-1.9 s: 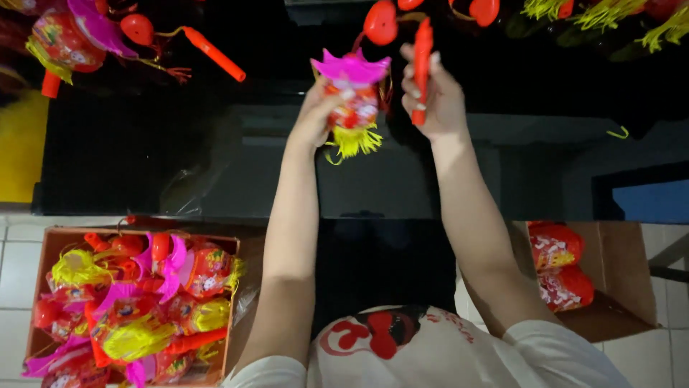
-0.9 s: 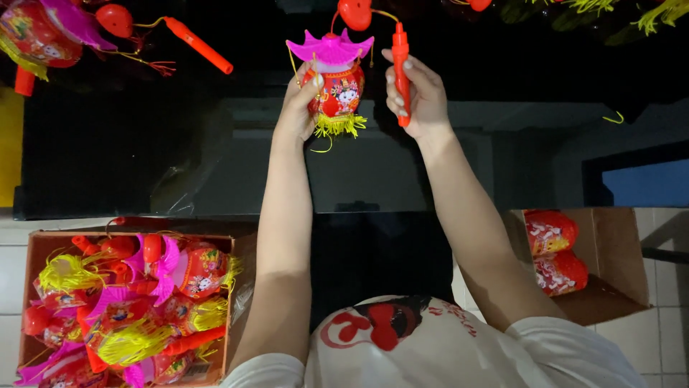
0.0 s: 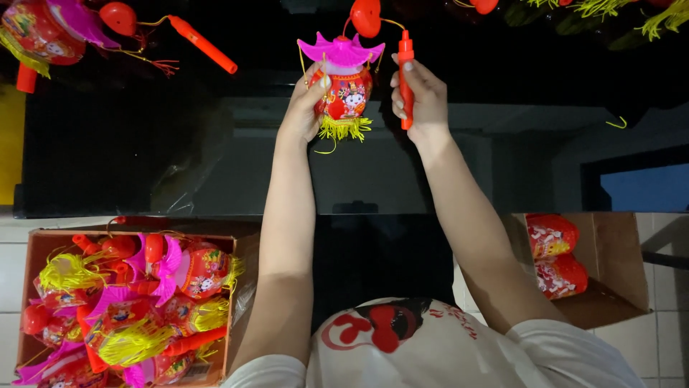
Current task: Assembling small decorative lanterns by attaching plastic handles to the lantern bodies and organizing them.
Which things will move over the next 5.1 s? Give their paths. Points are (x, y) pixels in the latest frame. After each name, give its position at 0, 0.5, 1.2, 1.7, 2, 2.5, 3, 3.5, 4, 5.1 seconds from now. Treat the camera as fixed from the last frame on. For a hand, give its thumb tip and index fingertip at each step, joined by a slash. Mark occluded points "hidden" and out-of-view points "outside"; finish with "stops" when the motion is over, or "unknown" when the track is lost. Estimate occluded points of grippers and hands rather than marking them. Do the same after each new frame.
red lantern with pink roof and yellow tassel: (343, 89) (343, 90) (342, 90) (342, 90) (343, 89) (346, 89) (345, 90) (353, 97) (419, 150) (421, 219)
red plastic handle tube: (406, 83) (409, 81) (404, 83) (402, 85) (403, 83) (404, 77) (403, 81) (407, 80) (429, 110) (425, 139)
left hand: (328, 83)/(335, 62) (328, 82)/(336, 63) (327, 81)/(336, 63) (326, 81)/(335, 61) (326, 80)/(337, 62) (329, 82)/(339, 64) (329, 82)/(338, 65) (331, 86)/(343, 65) (390, 162)/(385, 94) (378, 201)/(380, 146)
right hand: (407, 64)/(392, 56) (416, 60)/(393, 61) (405, 65)/(389, 58) (401, 68)/(386, 58) (405, 64)/(386, 62) (404, 67)/(396, 52) (404, 65)/(389, 52) (409, 65)/(396, 52) (421, 125)/(423, 99) (425, 147)/(422, 122)

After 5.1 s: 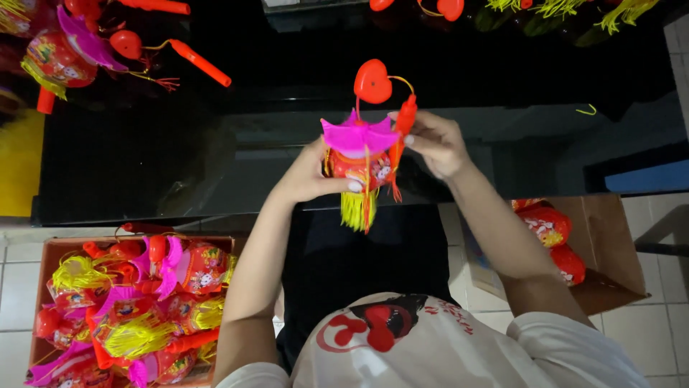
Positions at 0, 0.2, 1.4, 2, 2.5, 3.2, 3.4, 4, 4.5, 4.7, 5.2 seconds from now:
red lantern with pink roof and yellow tassel: (361, 162) (349, 142) (286, 121) (235, 108) stops
red plastic handle tube: (402, 131) (388, 135) (379, 106) (384, 104) (369, 97) (358, 90) (361, 90) (364, 91) (365, 91) (365, 93) (356, 104)
left hand: (361, 190)/(360, 140) (333, 144)/(342, 129) (292, 114)/(269, 114) (361, 80)/(374, 69) (355, 86)/(357, 72) (338, 81)/(339, 67) (337, 78)/(339, 65) (332, 74)/(337, 65) (332, 73)/(337, 65) (336, 76)/(341, 67) (319, 66)/(333, 66)
right hand: (402, 139)/(397, 116) (393, 124)/(389, 112) (374, 94)/(369, 84) (387, 91)/(374, 100) (367, 110)/(367, 95) (391, 91)/(376, 91) (378, 98)/(375, 101) (372, 102)/(380, 88) (370, 105)/(382, 87) (376, 100)/(373, 106) (361, 113)/(358, 108)

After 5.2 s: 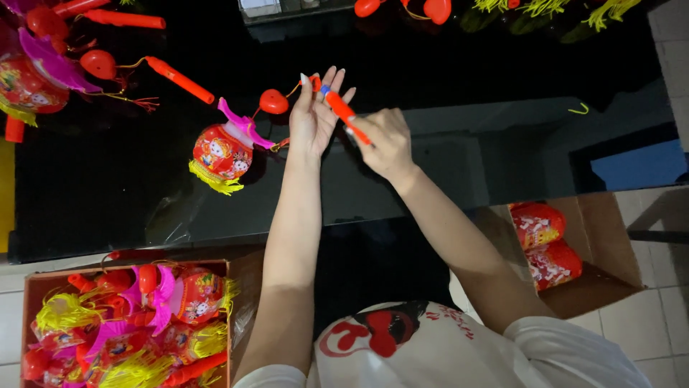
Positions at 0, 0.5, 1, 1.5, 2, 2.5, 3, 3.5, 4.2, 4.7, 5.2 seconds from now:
red plastic handle tube: (348, 116) (325, 139) (363, 45) (331, 109) (336, 92) (375, 102) (351, 108) stops
pair of blue and white batteries: (325, 91) (309, 109) (320, 113) (313, 104) (326, 98) (341, 90) stops
left hand: (306, 76)/(321, 75) (301, 80)/(315, 79) (321, 81)/(335, 83) (299, 82)/(312, 76) (312, 77)/(314, 71) (318, 76)/(321, 78) (322, 82)/(326, 69) (321, 82)/(324, 76) (322, 84)/(322, 68) (317, 83)/(316, 74) (320, 85)/(320, 66)
right hand: (353, 125)/(350, 121) (319, 143)/(317, 132) (381, 10)/(377, 17) (323, 114)/(322, 95) (337, 99)/(329, 65) (366, 106)/(372, 96) (352, 116)/(351, 111) (354, 116)/(360, 104) (354, 116)/(358, 101) (353, 119)/(363, 111) (358, 115)/(359, 103)

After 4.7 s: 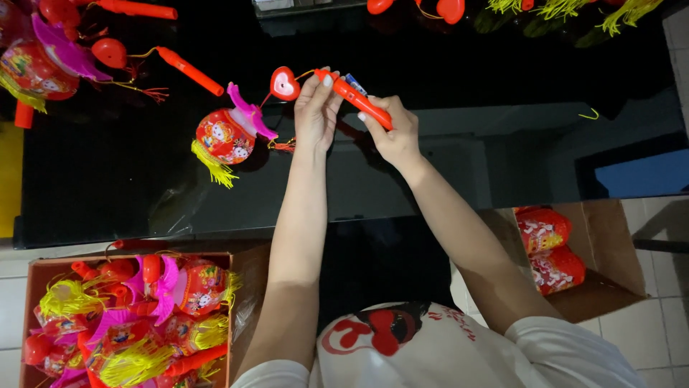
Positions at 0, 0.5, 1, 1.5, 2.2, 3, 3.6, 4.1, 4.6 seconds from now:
red lantern with pink roof and yellow tassel: (227, 136) (227, 136) (227, 136) (227, 136) (227, 136) (227, 136) (227, 136) (227, 136) (264, 118)
left hand: (328, 80)/(327, 70) (331, 81)/(332, 63) (331, 81)/(334, 63) (335, 83)/(335, 68) (335, 86)/(334, 71) (345, 92)/(343, 78) (352, 96)/(348, 78) (359, 97)/(359, 78) (305, 142)/(262, 74)
right hand: (363, 116)/(373, 109) (368, 112)/(370, 100) (369, 110)/(369, 103) (367, 109)/(364, 100) (346, 126)/(365, 103) (366, 112)/(359, 100) (350, 122)/(375, 90) (356, 113)/(369, 92) (369, 108)/(364, 87)

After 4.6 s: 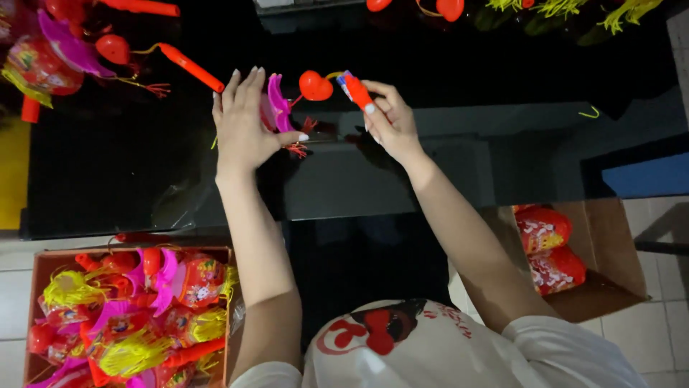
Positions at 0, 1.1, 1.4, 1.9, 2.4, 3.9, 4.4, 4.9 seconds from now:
red lantern with pink roof and yellow tassel: (258, 110) (327, 123) (326, 122) (328, 124) (327, 125) (274, 118) (229, 145) (229, 145)
red plastic handle tube: (361, 96) (388, 100) (388, 101) (390, 101) (390, 101) (367, 100) (367, 103) (356, 100)
left hand: (304, 137)/(262, 70) (309, 114)/(318, 98) (306, 113)/(317, 102) (308, 115)/(319, 103) (308, 114)/(320, 102) (277, 111)/(239, 99) (349, 88)/(353, 76) (325, 88)/(329, 79)
right hand: (367, 105)/(363, 84) (389, 85)/(373, 90) (388, 87)/(372, 87) (389, 86)/(374, 88) (388, 86)/(374, 86) (369, 104)/(365, 83) (371, 98)/(365, 104) (371, 105)/(367, 96)

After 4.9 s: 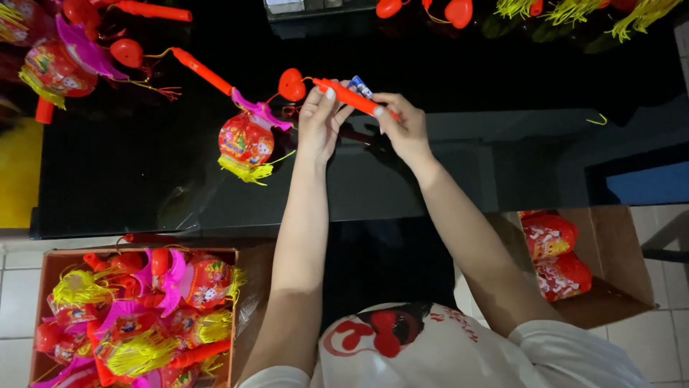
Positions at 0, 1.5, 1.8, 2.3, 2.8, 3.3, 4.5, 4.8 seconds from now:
red lantern with pink roof and yellow tassel: (248, 138) (248, 138) (248, 138) (248, 138) (248, 138) (248, 138) (172, 256) (163, 246)
red plastic handle tube: (363, 103) (361, 102) (363, 103) (375, 91) (392, 79) (388, 76) (358, 170) (358, 174)
left hand: (333, 91)/(336, 82) (327, 92)/(334, 79) (327, 93)/(333, 79) (317, 87)/(327, 78) (328, 92)/(334, 88) (327, 130)/(328, 116) (328, 161)/(326, 144) (330, 162)/(328, 146)
right hand: (377, 108)/(374, 99) (371, 113)/(372, 98) (371, 118)/(377, 92) (386, 105)/(390, 89) (397, 91)/(399, 74) (373, 101)/(376, 84) (381, 183)/(375, 178) (365, 194)/(378, 169)

